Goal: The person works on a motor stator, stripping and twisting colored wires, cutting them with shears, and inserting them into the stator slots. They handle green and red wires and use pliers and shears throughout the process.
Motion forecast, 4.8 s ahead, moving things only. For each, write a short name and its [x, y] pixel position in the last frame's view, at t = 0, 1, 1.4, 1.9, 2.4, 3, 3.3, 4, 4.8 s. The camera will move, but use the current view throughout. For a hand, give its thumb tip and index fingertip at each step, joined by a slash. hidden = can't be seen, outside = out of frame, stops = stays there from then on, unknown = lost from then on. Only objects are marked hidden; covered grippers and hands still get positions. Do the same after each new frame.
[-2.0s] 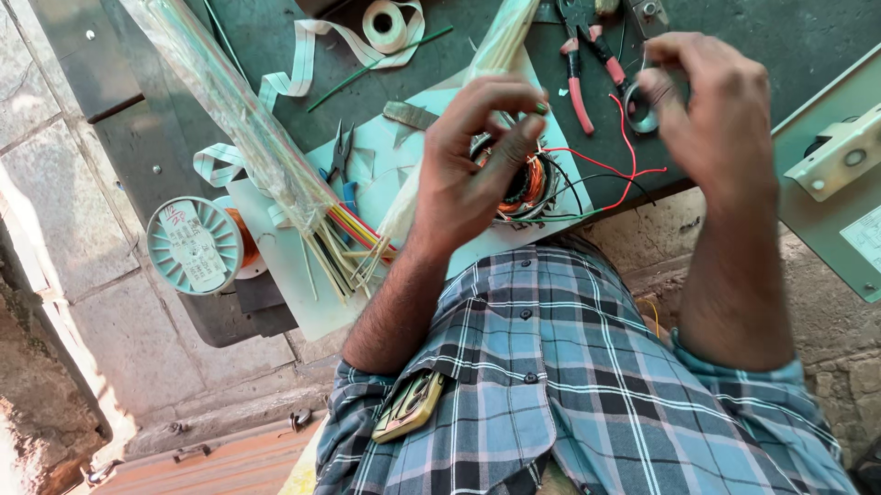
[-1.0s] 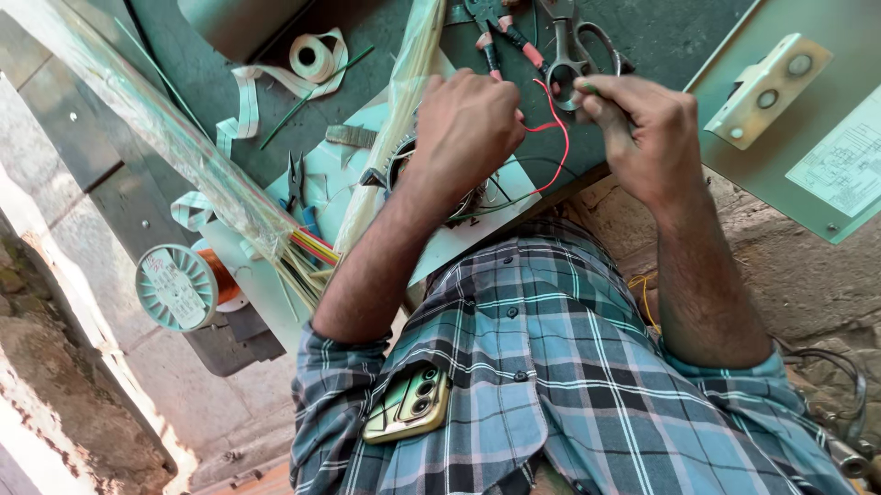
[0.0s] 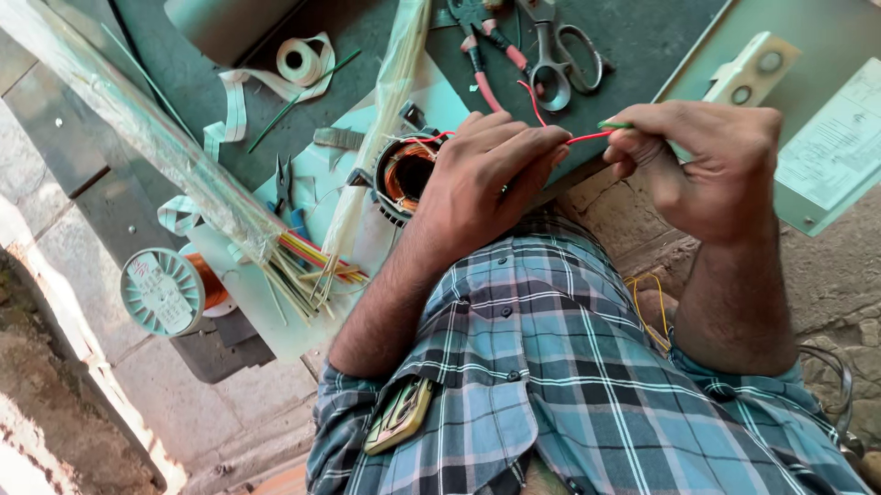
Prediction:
short green insulating sleeve: [615, 127] [623, 196] [641, 211] [617, 159] [610, 174] [602, 180] [605, 177] [576, 182] [615, 183]
red lead wire: [588, 136] [591, 176] [579, 221] [587, 175] [586, 181] [579, 182] [592, 177] [571, 184] [579, 183]
left hand: [559, 158]/[559, 137] [564, 196]/[565, 170] [544, 231]/[556, 210] [563, 195]/[564, 174] [564, 198]/[568, 173] [559, 198]/[564, 174] [564, 194]/[574, 169] [561, 187]/[567, 178] [560, 187]/[557, 174]
right hand: [621, 121]/[614, 115] [589, 176]/[610, 159] [658, 167]/[654, 162] [632, 173]/[627, 150] [620, 180]/[636, 166] [611, 191]/[624, 168] [610, 177]/[627, 175] [589, 191]/[619, 181] [632, 185]/[645, 178]

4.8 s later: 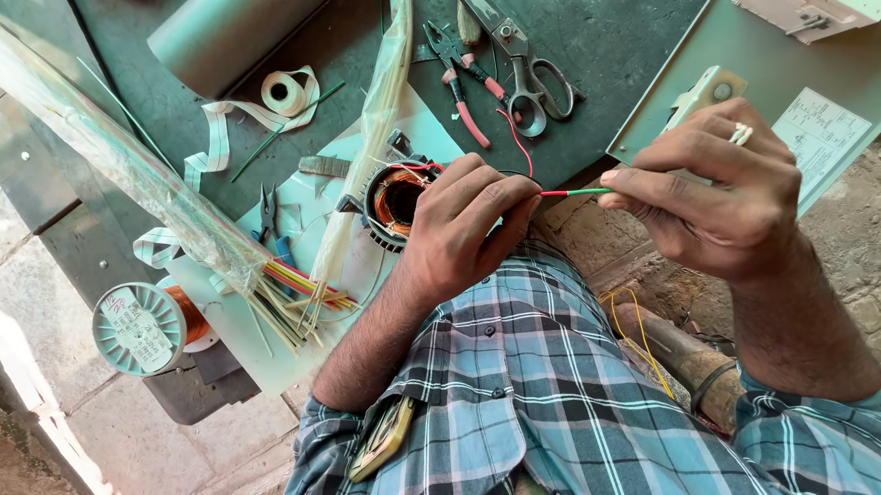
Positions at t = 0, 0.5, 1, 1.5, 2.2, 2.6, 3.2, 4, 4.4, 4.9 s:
short green insulating sleeve: [589, 191] [582, 189] [570, 188] [565, 187] [564, 191] [559, 187] [589, 177] [586, 182] stops
red lead wire: [553, 194] [550, 191] [540, 192] [541, 191] [533, 192] [543, 187] [551, 182] stops
right hand: [605, 193]/[617, 185] [603, 190]/[613, 176] [575, 203]/[590, 183] [571, 196]/[599, 181] [570, 210]/[592, 188] [571, 202]/[596, 186] [610, 179]/[631, 172] [603, 192]/[617, 179] [595, 196]/[620, 183] [595, 188]/[612, 182]

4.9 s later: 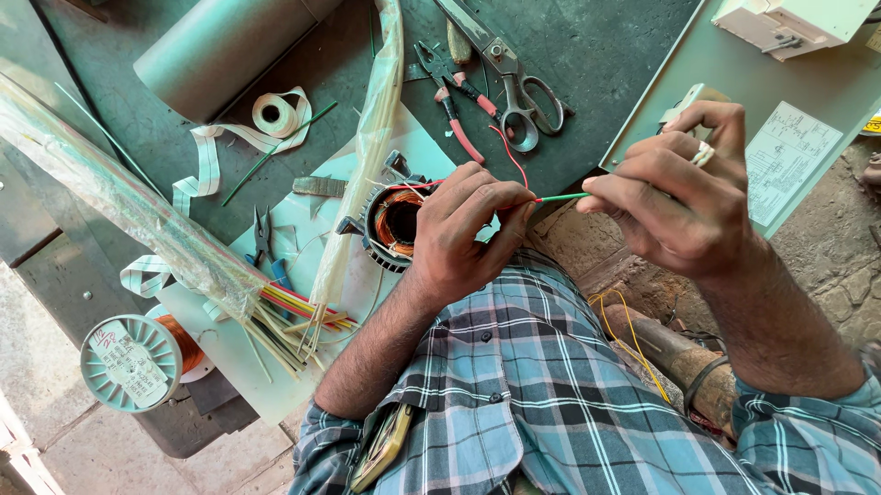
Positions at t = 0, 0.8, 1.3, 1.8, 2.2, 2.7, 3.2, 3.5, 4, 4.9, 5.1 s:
red lead wire: [537, 201] [531, 205] [531, 198] [531, 199] [527, 198] stops
left hand: [530, 205]/[523, 197] [532, 209]/[526, 200] [516, 203]/[514, 191] [513, 202]/[515, 193] [513, 200]/[513, 193] [512, 197]/[508, 190] [511, 196]/[510, 191] [512, 198]/[511, 190] [515, 200]/[511, 190] [524, 198]/[515, 198] [525, 197]/[518, 194]
right hand: [578, 200]/[593, 194] [573, 197]/[595, 189] [588, 198]/[603, 189] [588, 198]/[603, 199] [569, 205]/[593, 194] [569, 208]/[587, 191] [571, 210]/[585, 196] [570, 196]/[592, 193] [571, 203]/[591, 185] [576, 188]/[593, 192] [560, 203]/[584, 192]

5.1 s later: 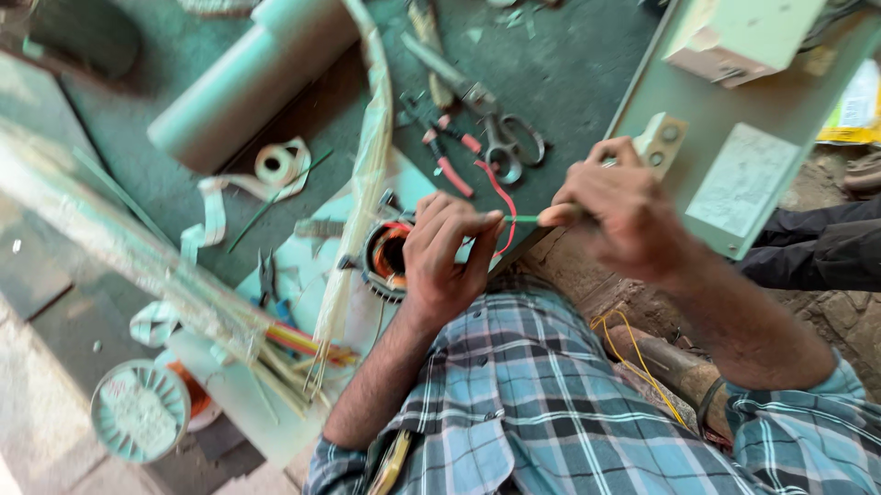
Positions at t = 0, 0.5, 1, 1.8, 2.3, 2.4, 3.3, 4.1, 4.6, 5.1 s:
red lead wire: [498, 220] [496, 215] [457, 243] [400, 223] [408, 225] [480, 246] [405, 224] [405, 223] [402, 224] [398, 225]
left hand: [501, 220]/[493, 217] [497, 217]/[489, 214] [492, 216]/[482, 211] [511, 229]/[507, 213] [517, 234]/[512, 223] [518, 236]/[510, 224] [519, 235]/[515, 226] [518, 230]/[512, 222] [507, 234]/[514, 216] [507, 236]/[506, 216]
right hand: [534, 224]/[555, 213] [541, 210]/[561, 204] [538, 215]/[552, 196] [542, 213]/[542, 200] [539, 234]/[533, 219] [547, 232]/[534, 216] [537, 224]/[528, 214] [542, 220]/[526, 213] [545, 219]/[534, 210] [538, 226]/[538, 205]

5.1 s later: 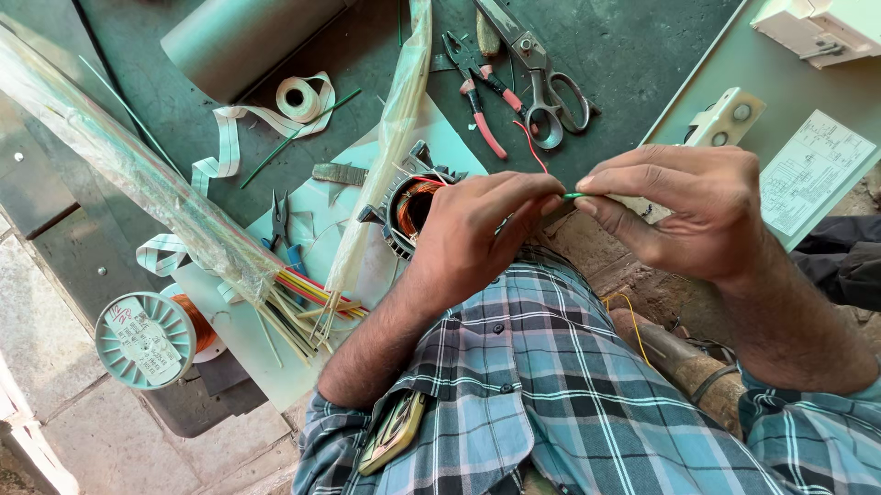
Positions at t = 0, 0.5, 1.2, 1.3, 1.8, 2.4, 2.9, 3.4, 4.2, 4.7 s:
short green insulating sleeve: [574, 195] [557, 207] [564, 203] [565, 203] [570, 200] [562, 209] [566, 212] [571, 216] [562, 218] hidden
red lead wire: [429, 180] [434, 182] [438, 180] [439, 180] [442, 179] [441, 184] [419, 192] [421, 195] [580, 216] [576, 228]
left hand: [551, 208]/[553, 185] [548, 208]/[547, 198] [541, 216]/[556, 189] [539, 216]/[553, 198] [555, 217]/[563, 193] [550, 216]/[556, 207] [559, 232]/[551, 215] [553, 231]/[556, 210] [553, 240]/[559, 215] [560, 255]/[555, 230]
right hand: [584, 201]/[590, 178] [573, 216]/[580, 197] [565, 221]/[568, 196] [567, 226]/[567, 199] [580, 213]/[588, 198] [575, 224]/[577, 206] [590, 219]/[584, 200] [594, 222]/[598, 206] [589, 226]/[598, 208] [593, 236]/[602, 217]

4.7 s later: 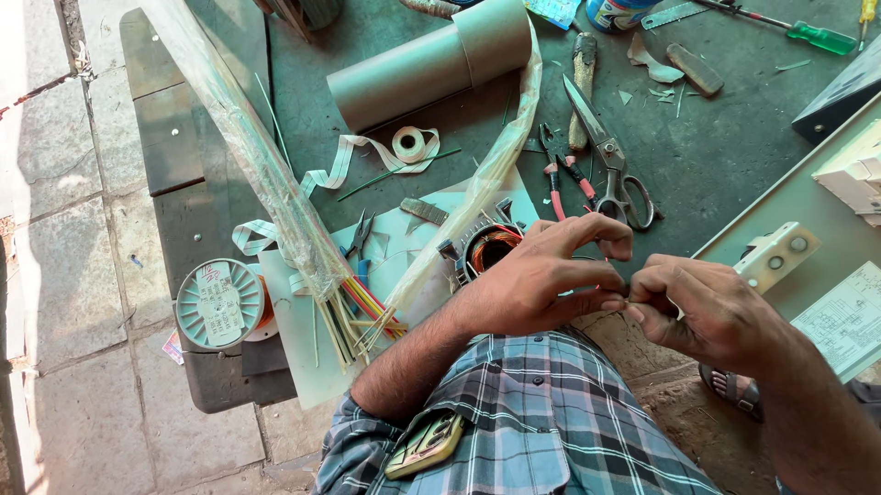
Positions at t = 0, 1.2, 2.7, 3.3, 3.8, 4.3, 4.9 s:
short green insulating sleeve: hidden [605, 283] [568, 301] [547, 270] [540, 257] [533, 243] [533, 217]
red lead wire: [626, 301] [602, 303] [602, 312] [633, 278] [640, 262] [581, 277] [560, 215]
left hand: [614, 315]/[614, 293] [587, 315]/[579, 297] [593, 323]/[587, 309] [549, 282]/[549, 275] [514, 258]/[523, 246] [497, 243]/[513, 218] [506, 225]/[505, 215]
right hand: [635, 317]/[647, 301] [629, 307]/[631, 287] [632, 331]/[625, 311] [703, 311]/[723, 290] [743, 297]/[764, 276] [712, 266]/[732, 246] [561, 220]/[569, 207]

